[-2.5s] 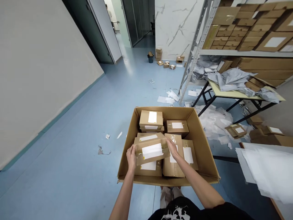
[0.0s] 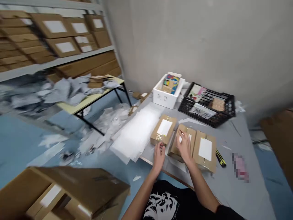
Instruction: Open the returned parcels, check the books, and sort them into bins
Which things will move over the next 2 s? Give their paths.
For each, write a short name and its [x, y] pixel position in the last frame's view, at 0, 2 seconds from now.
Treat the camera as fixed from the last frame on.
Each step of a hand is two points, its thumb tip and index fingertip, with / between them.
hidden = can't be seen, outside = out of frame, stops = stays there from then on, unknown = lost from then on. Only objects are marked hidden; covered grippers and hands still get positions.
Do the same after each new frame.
taped cardboard parcel with white labels: [205, 151] [213, 150]
left hand: [163, 147]/[163, 142] [246, 166]/[241, 152]
right hand: [178, 135]/[177, 129] [243, 158]/[230, 153]

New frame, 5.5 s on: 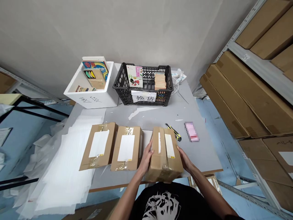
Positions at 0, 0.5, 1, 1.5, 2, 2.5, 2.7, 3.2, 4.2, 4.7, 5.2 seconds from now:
taped cardboard parcel with white labels: [127, 148] [127, 148] [127, 148] [127, 148] [127, 148] [127, 148] [130, 147] [135, 148] [140, 140] [134, 134] [135, 134]
taped cardboard parcel with white labels: [164, 154] [165, 150] [159, 146] [159, 145] [175, 137] [178, 137] stops
yellow and black utility knife: [174, 132] [174, 132] [174, 132] [171, 129] [188, 136] [179, 130] [180, 129] [181, 137] stops
left hand: [154, 148]/[153, 138] [156, 160]/[152, 146] [151, 144]/[146, 138] [151, 143]/[147, 138] [167, 133]/[164, 129] [157, 138]/[151, 130] [124, 142]/[115, 138] [124, 142]/[124, 141] [151, 155]/[138, 139] [112, 134]/[119, 126] [113, 133]/[120, 125]
right hand: [176, 145]/[170, 144] [174, 152]/[174, 143] [169, 134]/[166, 133] [173, 135]/[173, 132] [187, 133]/[188, 135] [179, 135]/[182, 132] [168, 141]/[170, 137] [139, 145]/[142, 142] [164, 134]/[157, 130] [146, 133]/[145, 123] [146, 132]/[145, 124]

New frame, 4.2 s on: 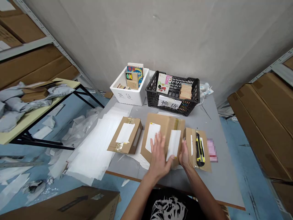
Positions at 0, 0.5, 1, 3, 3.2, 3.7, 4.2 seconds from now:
taped cardboard parcel with white labels: [163, 139] [158, 132] [159, 132] [161, 144] [165, 138] [168, 140] [167, 141]
left hand: [173, 154]/[165, 136] [142, 126]/[147, 122] [144, 126]/[148, 121] [148, 156]/[148, 141] [155, 141]/[156, 131] [154, 143]/[153, 134] [116, 133]/[119, 133]
right hand: [185, 140]/[177, 135] [171, 134]/[170, 125] [170, 133]/[169, 126] [175, 148]/[170, 143] [174, 139]/[173, 137] [164, 146]/[168, 137] [130, 140]/[134, 135]

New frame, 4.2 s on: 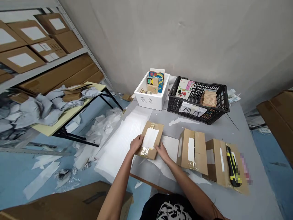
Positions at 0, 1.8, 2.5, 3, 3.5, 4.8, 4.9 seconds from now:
taped cardboard parcel with white labels: [150, 139] [158, 139] [150, 132] [155, 129] [157, 136] [159, 143] [161, 143]
yellow and black utility knife: [233, 166] [233, 166] [233, 166] [233, 166] [233, 166] [230, 158] [230, 157]
left hand: [142, 135]/[143, 136] [158, 138]/[157, 132] [136, 132]/[145, 128] [138, 137]/[146, 134] [150, 129]/[152, 127] [171, 150]/[164, 136] [173, 152]/[165, 137]

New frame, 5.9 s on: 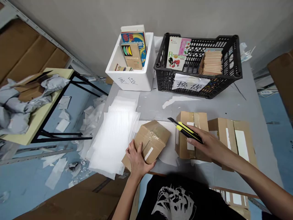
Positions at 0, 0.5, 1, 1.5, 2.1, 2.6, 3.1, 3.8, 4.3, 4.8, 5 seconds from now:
taped cardboard parcel with white labels: [147, 145] [145, 146] [146, 145] [146, 144] [148, 143] [152, 140] [148, 132] [155, 133] [158, 133] stops
yellow and black utility knife: [187, 131] [157, 133] [155, 133] [157, 131] [164, 131] [175, 132] [166, 119] [146, 122] [146, 126] [143, 131] [146, 145]
left hand: [155, 158]/[142, 141] [155, 158]/[141, 141] [155, 157]/[143, 140] [156, 154]/[145, 138] [158, 151]/[147, 136] [161, 148]/[152, 133] [156, 129]/[145, 122] [151, 135]/[150, 125] stops
right hand: [189, 138]/[185, 126] [173, 138]/[165, 130] [176, 139]/[162, 129] [178, 139]/[165, 130] [186, 142]/[170, 131] [191, 143]/[178, 133] [177, 131]/[175, 119] [159, 131]/[155, 118] [156, 134]/[155, 122] [157, 138]/[156, 127] [162, 156]/[160, 141]

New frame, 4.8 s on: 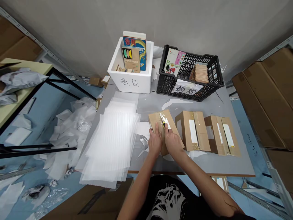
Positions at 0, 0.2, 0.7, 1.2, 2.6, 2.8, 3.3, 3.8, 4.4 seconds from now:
taped cardboard parcel with white labels: [165, 131] [165, 131] [164, 131] [165, 131] [168, 133] [166, 133] [161, 134] [151, 134] [151, 135]
yellow and black utility knife: [164, 125] [168, 137] [167, 130] [171, 143] [197, 153] [195, 152] [199, 141] [175, 131] [166, 134]
left hand: [160, 132]/[157, 123] [160, 132]/[156, 123] [160, 131]/[156, 122] [160, 132]/[156, 122] [178, 141]/[182, 132] [173, 142]/[179, 131] [162, 147]/[167, 128] [151, 152]/[139, 133] [152, 153]/[139, 136]
right hand: [168, 134]/[165, 125] [175, 149]/[170, 137] [174, 141]/[168, 129] [179, 155]/[172, 141] [199, 163]/[203, 148] [196, 161]/[198, 147] [201, 149]/[199, 136] [179, 137]/[172, 125] [172, 139]/[162, 128]

